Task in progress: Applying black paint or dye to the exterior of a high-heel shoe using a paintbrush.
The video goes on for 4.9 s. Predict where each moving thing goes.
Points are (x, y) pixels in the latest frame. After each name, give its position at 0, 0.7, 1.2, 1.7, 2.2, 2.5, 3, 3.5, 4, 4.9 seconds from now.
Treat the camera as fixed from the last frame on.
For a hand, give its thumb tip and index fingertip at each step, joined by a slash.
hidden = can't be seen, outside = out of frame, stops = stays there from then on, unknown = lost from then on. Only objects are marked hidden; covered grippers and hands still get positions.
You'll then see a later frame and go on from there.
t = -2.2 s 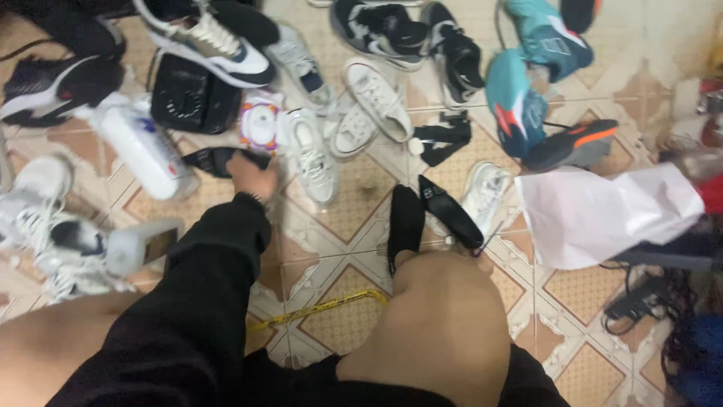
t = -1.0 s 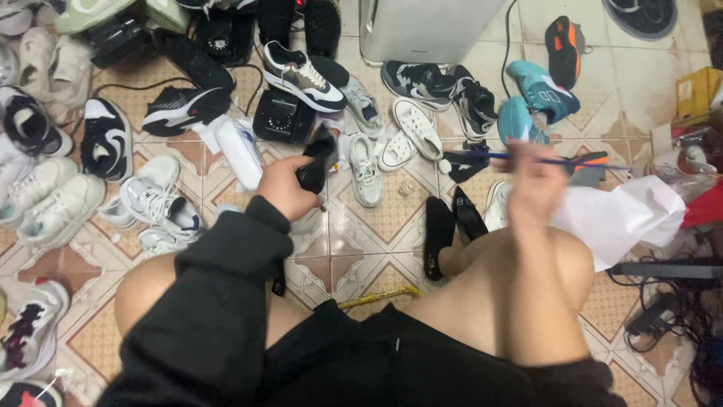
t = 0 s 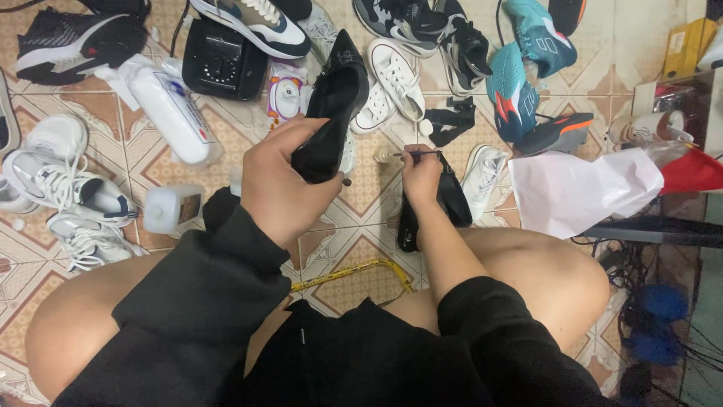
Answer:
black high-heel shoe: (333, 110) (339, 103) (359, 107) (362, 118) (362, 117) (360, 119) (341, 125) (340, 125) (329, 123) (334, 127)
blue-handled paintbrush: (418, 153) (426, 156) (579, 138) (492, 204) (516, 220) (503, 229) (479, 250) (484, 263) (490, 253) (486, 248)
left hand: (336, 172)/(327, 127) (341, 175)/(324, 142) (355, 184)/(337, 130) (353, 202)/(346, 180) (351, 200)/(342, 188) (351, 198)/(341, 187) (351, 194)/(340, 174) (353, 198)/(341, 166) (349, 193)/(335, 161) (355, 193)/(320, 122)
right hand: (406, 152)/(408, 149) (416, 155)/(417, 152) (591, 133)/(595, 138) (474, 186)/(505, 198) (471, 197)/(497, 221) (464, 203)/(490, 227) (451, 217)/(478, 237) (446, 227)/(476, 248) (445, 221)/(477, 241) (445, 215)/(477, 234)

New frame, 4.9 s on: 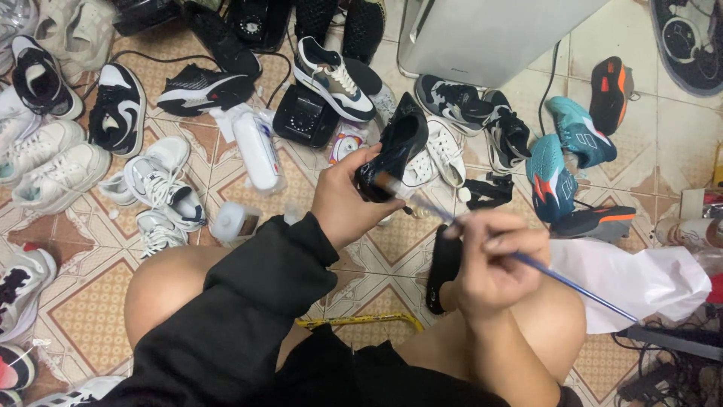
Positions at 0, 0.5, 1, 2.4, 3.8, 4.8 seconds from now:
black high-heel shoe: (395, 149) (392, 151) (392, 152) (413, 149) (418, 154) (420, 160)
blue-handled paintbrush: (508, 249) (519, 234) (508, 247) (538, 238) (561, 237) (573, 235)
left hand: (403, 202)/(385, 146) (404, 199)/(386, 154) (402, 197)/(382, 159) (398, 208)/(393, 167) (404, 218)/(398, 194) (401, 224)/(400, 184)
right hand: (475, 218)/(501, 235) (480, 211)/(503, 228) (478, 217)/(503, 232) (507, 213)/(525, 236) (522, 207)/(538, 234) (533, 206)/(550, 228)

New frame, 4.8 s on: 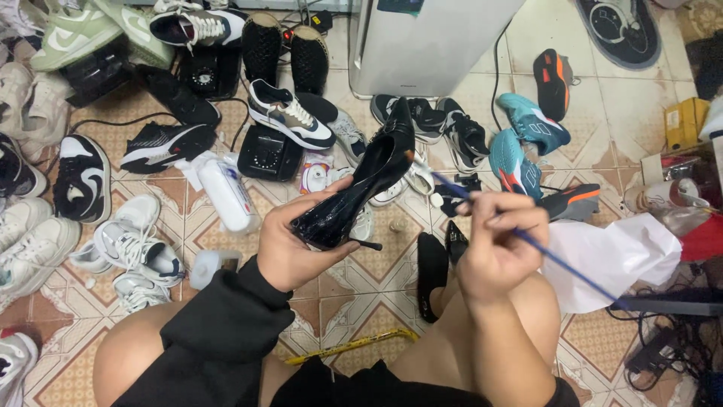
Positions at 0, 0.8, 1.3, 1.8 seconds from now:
blue-handled paintbrush: (515, 230) (485, 246) (501, 252) (512, 243)
left hand: (357, 247)/(349, 209) (349, 241)/(344, 201) (347, 240)/(341, 199) (345, 238)/(339, 194)
right hand: (475, 207)/(493, 227) (461, 218)/(481, 238) (464, 219)/(480, 242) (472, 216)/(488, 238)

